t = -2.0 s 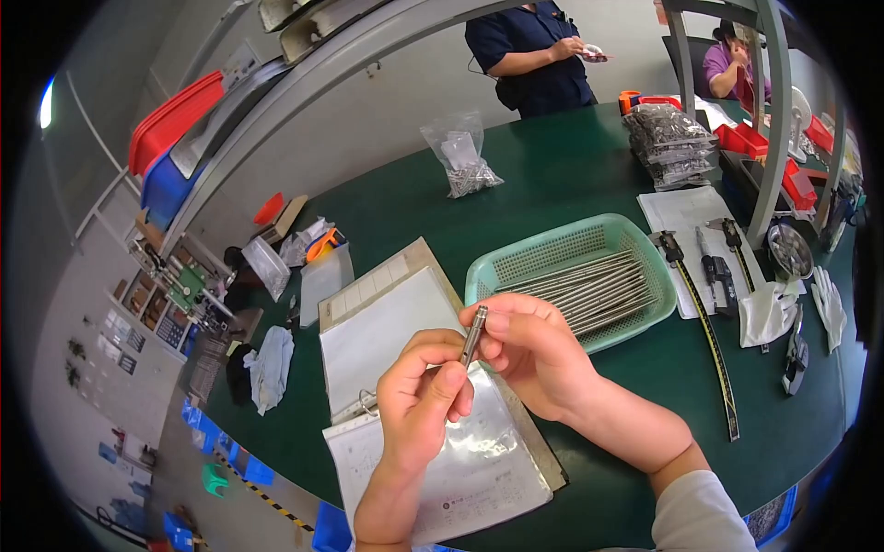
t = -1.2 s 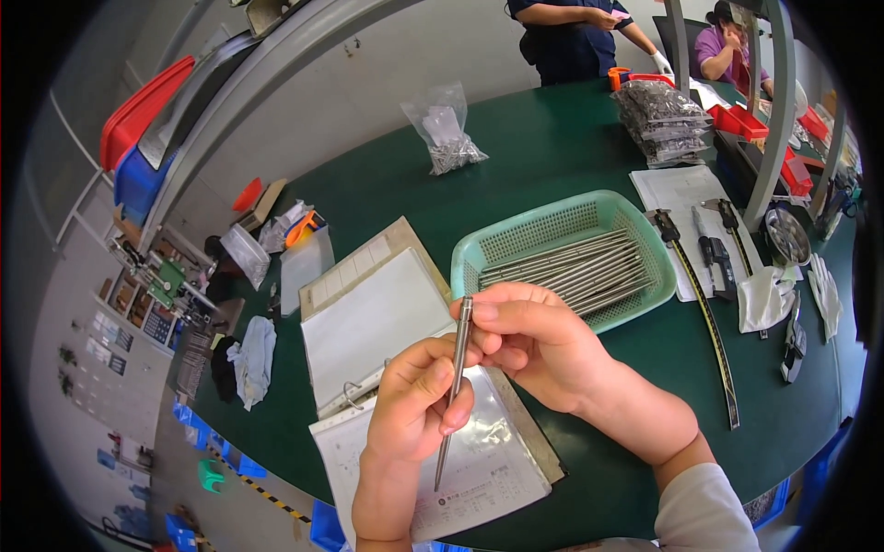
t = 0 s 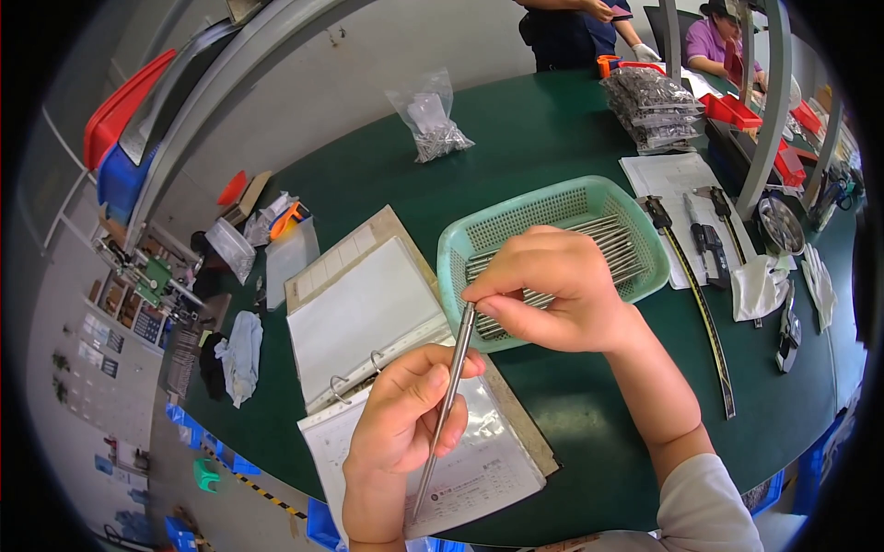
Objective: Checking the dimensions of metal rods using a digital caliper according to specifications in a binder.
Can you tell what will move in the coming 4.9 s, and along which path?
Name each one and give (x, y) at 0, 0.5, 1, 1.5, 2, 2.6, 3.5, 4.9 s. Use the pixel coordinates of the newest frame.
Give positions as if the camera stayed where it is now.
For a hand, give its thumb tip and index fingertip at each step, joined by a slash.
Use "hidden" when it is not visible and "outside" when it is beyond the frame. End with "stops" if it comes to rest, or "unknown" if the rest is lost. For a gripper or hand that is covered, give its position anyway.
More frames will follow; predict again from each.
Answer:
long steel rod with small holes: (447, 400) (449, 400) (444, 360) (389, 381) (373, 388) (367, 380) (350, 339) (343, 352)
left hand: (427, 366)/(464, 368) (427, 368)/(464, 369) (440, 367)/(454, 353) (416, 363)/(411, 345) (410, 359)/(406, 351) (403, 354)/(402, 350) (399, 315)/(404, 308) (367, 331)/(344, 317)
right hand: (488, 307)/(477, 297) (488, 305)/(478, 300) (491, 308)/(474, 301) (479, 308)/(476, 303) (483, 314)/(467, 305) (474, 318)/(460, 305) (477, 275)/(465, 259) (483, 287)/(471, 270)

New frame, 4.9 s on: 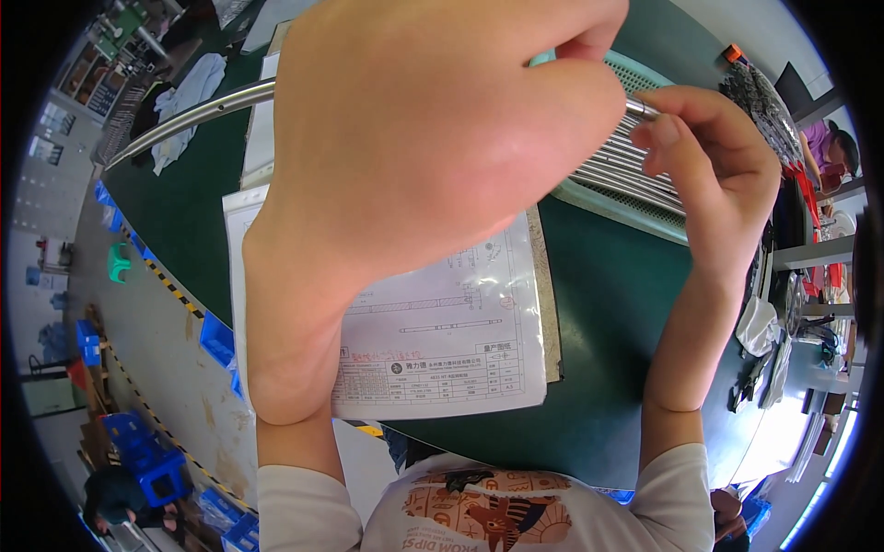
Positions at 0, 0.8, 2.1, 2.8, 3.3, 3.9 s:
long steel rod with small holes: (380, 80) outside outside outside outside outside
left hand: (455, 61)/outside (443, 11)/outside (456, 11)/outside (481, 19)/outside (505, 43)/outside (535, 22)/outside
right hand: (656, 119)/(642, 90) (695, 120)/(646, 144) (599, 183)/(523, 176) (583, 182)/(511, 174) (582, 185)/(520, 187) (614, 158)/(557, 173)

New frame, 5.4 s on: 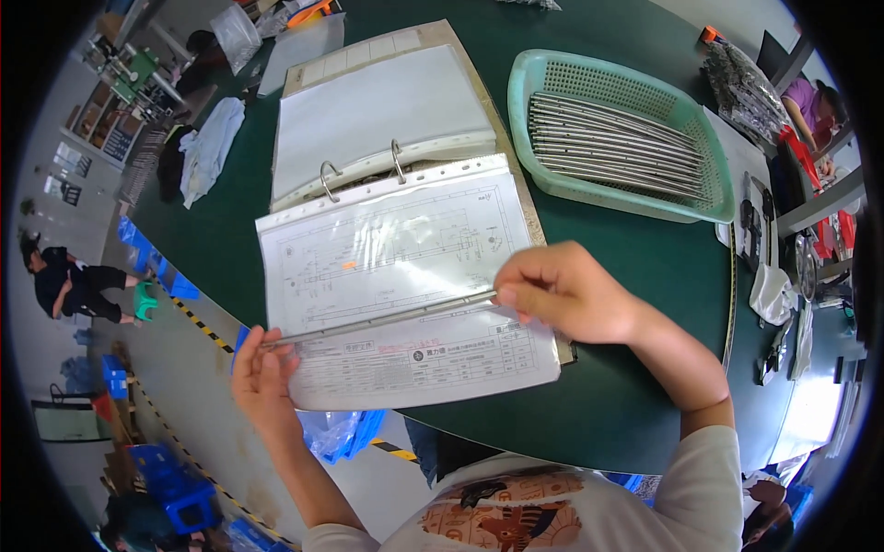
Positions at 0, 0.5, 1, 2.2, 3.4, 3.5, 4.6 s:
long steel rod with small holes: (380, 320) (414, 340) (411, 364) stops
left hand: (261, 353)/(252, 324) (296, 364)/(290, 354) (278, 387)/(272, 376) (271, 384)/(277, 376) (263, 375)/(270, 368) stops
right hand: (501, 298)/(504, 306) (523, 325)/(518, 308) (530, 346)/(534, 335) (550, 337)/(549, 329) (547, 338)/(533, 328) stops

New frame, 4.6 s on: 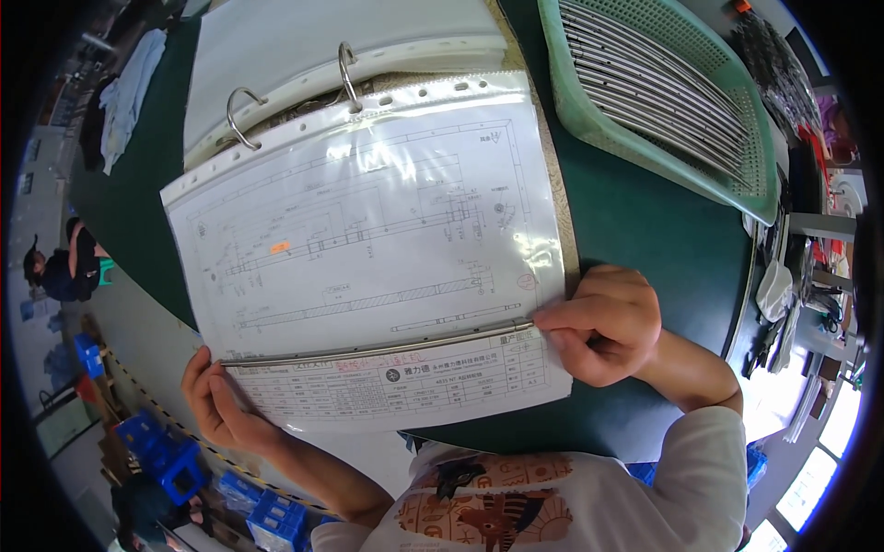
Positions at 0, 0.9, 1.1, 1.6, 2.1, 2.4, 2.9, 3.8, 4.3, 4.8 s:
left hand: (209, 379)/(217, 367) (209, 378)/(218, 365) (209, 377)/(219, 365) (212, 377)/(220, 367) (214, 376)/(224, 363) (227, 352)/(227, 353) (232, 351)/(229, 354) (237, 350)/(233, 354) (242, 347)/(237, 352) (246, 349)/(239, 355)
right hand: (556, 327)/(543, 319) (551, 325)/(538, 318) (552, 335)/(539, 321) (545, 344)/(524, 324) (551, 341)/(519, 319) (546, 328)/(521, 317) (520, 322)/(505, 319) (503, 333)/(455, 326) (488, 340)/(452, 326) (472, 338)/(440, 332)

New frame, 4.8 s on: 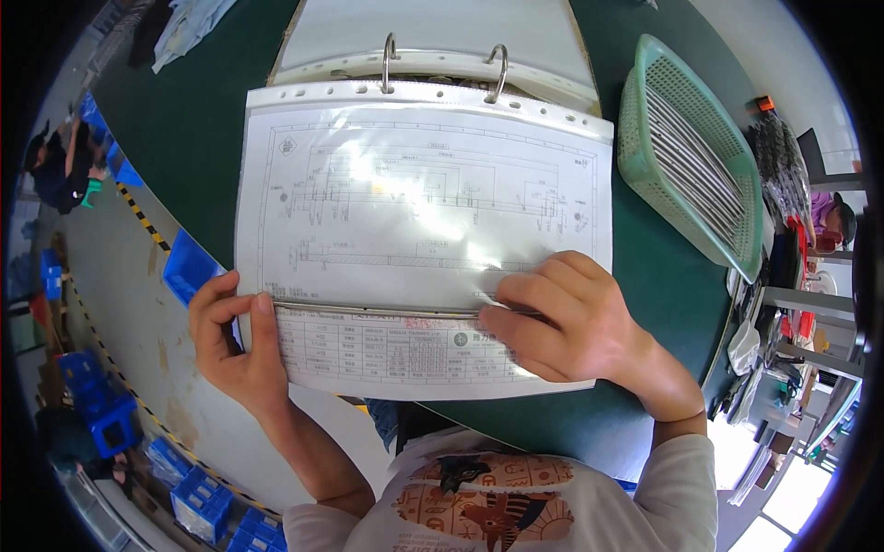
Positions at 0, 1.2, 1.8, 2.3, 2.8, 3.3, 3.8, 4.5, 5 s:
left hand: (259, 296)/(249, 301) (258, 296)/(249, 301) (264, 296)/(251, 303) (269, 293)/(254, 301) (269, 304)/(255, 308) (272, 308)/(256, 310) (273, 304)/(257, 309) stops
right hand: (513, 326)/(493, 312) (512, 329)/(467, 312) (513, 330)/(467, 312) (505, 330)/(475, 311) (476, 320)/(462, 315) (473, 322)/(469, 319) (470, 324)/(455, 321) (473, 327)/(452, 318) (477, 322)/(476, 320)

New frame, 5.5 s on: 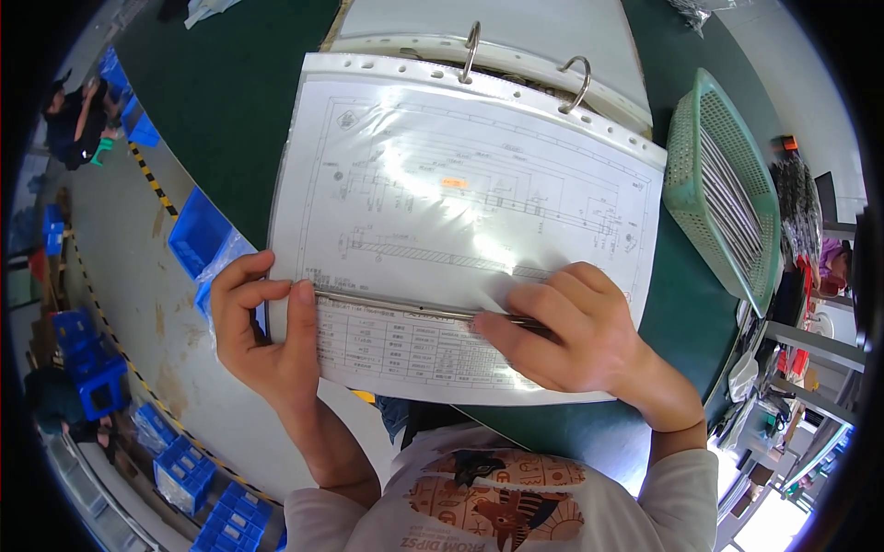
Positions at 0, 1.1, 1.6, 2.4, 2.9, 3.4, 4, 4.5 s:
left hand: (305, 283)/(284, 290) (306, 281)/(285, 287) (308, 282)/(288, 288) (317, 287)/(301, 290) (330, 314)/(310, 297) (345, 315)/(309, 296) (350, 320)/(313, 302) (356, 331)/(318, 311)
right hand: (511, 327)/(496, 319) (507, 329)/(475, 314) (512, 326)/(467, 313) (493, 338)/(447, 307) (495, 331)/(459, 310) (493, 332)/(462, 310) (503, 339)/(469, 310) (503, 341)/(474, 319)

